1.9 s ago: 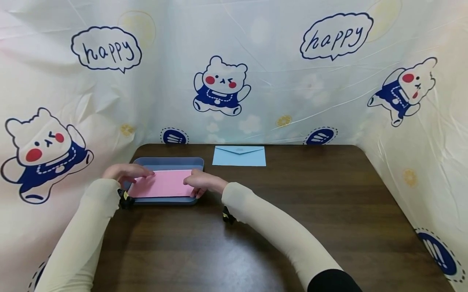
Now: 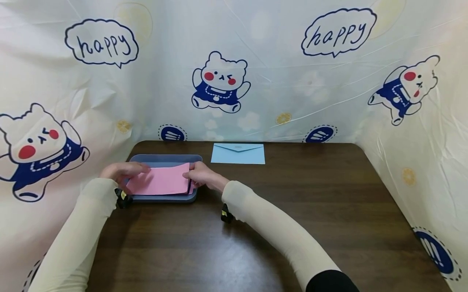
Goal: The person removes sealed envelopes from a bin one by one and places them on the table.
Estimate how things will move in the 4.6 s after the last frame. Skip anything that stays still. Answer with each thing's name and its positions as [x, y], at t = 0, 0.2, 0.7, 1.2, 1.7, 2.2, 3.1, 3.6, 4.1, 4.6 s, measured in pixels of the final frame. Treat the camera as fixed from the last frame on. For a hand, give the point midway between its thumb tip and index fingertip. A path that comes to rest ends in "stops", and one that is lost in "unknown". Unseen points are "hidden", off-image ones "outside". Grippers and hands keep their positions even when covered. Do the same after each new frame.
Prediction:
bright pink envelope: [159, 180] [159, 180] [158, 180] [158, 180] [161, 179] [164, 178] [169, 178] [172, 176] [174, 175] [183, 174]
right hand: [176, 175] [175, 177] [176, 178] [175, 180] [181, 180] [184, 179] [190, 176] [194, 175] [197, 175] [206, 176]

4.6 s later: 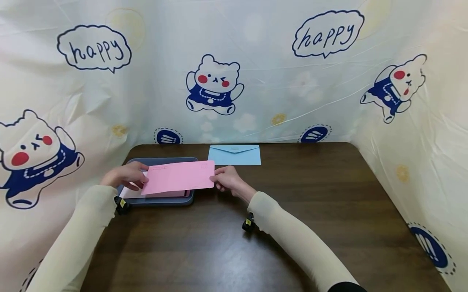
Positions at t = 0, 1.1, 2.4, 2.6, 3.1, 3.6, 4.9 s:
bright pink envelope: [179, 177] [188, 177] [199, 175] [200, 175] [205, 177] [211, 177] [225, 176]
left hand: [142, 176] [151, 175] [163, 167] [165, 168] [170, 172] [171, 178] [185, 198]
right hand: [203, 178] [213, 180] [223, 179] [224, 179] [228, 180] [235, 181] [249, 181]

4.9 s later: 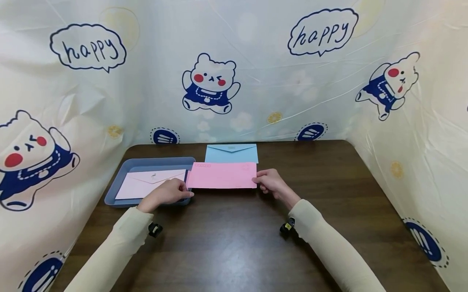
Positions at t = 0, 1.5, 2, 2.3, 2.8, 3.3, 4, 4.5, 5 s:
bright pink envelope: [222, 175] [232, 178] stops
right hand: [246, 180] [254, 181] [253, 180] [253, 179] [253, 179] [253, 179] [253, 179] [255, 177] [256, 177]

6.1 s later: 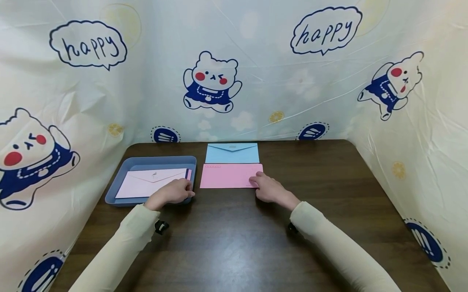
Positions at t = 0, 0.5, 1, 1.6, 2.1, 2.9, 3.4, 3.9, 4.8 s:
left hand: [184, 196] [184, 196] [186, 198] [185, 199] [185, 199] [186, 198] [181, 189] [173, 184] [163, 175]
right hand: [247, 186] [247, 187] [247, 187] [247, 187] [247, 186] [241, 179] [237, 175] [231, 174] [219, 168]

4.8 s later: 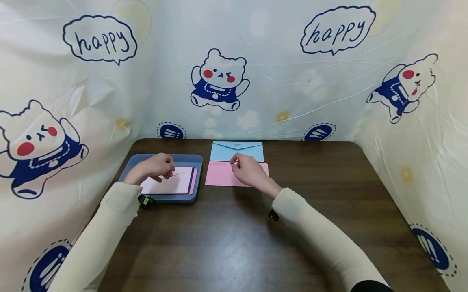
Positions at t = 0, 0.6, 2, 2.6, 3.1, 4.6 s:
left hand: [168, 170] [155, 163] [133, 162] [134, 165] [127, 160] [128, 162]
right hand: [224, 165] [214, 163] [205, 160] [191, 165] [184, 171] [178, 175]

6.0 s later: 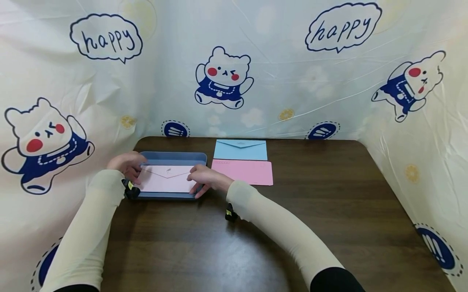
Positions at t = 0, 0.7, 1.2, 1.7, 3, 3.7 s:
right hand: [181, 177] [179, 178] [182, 173] [183, 175] [187, 171] [189, 170]

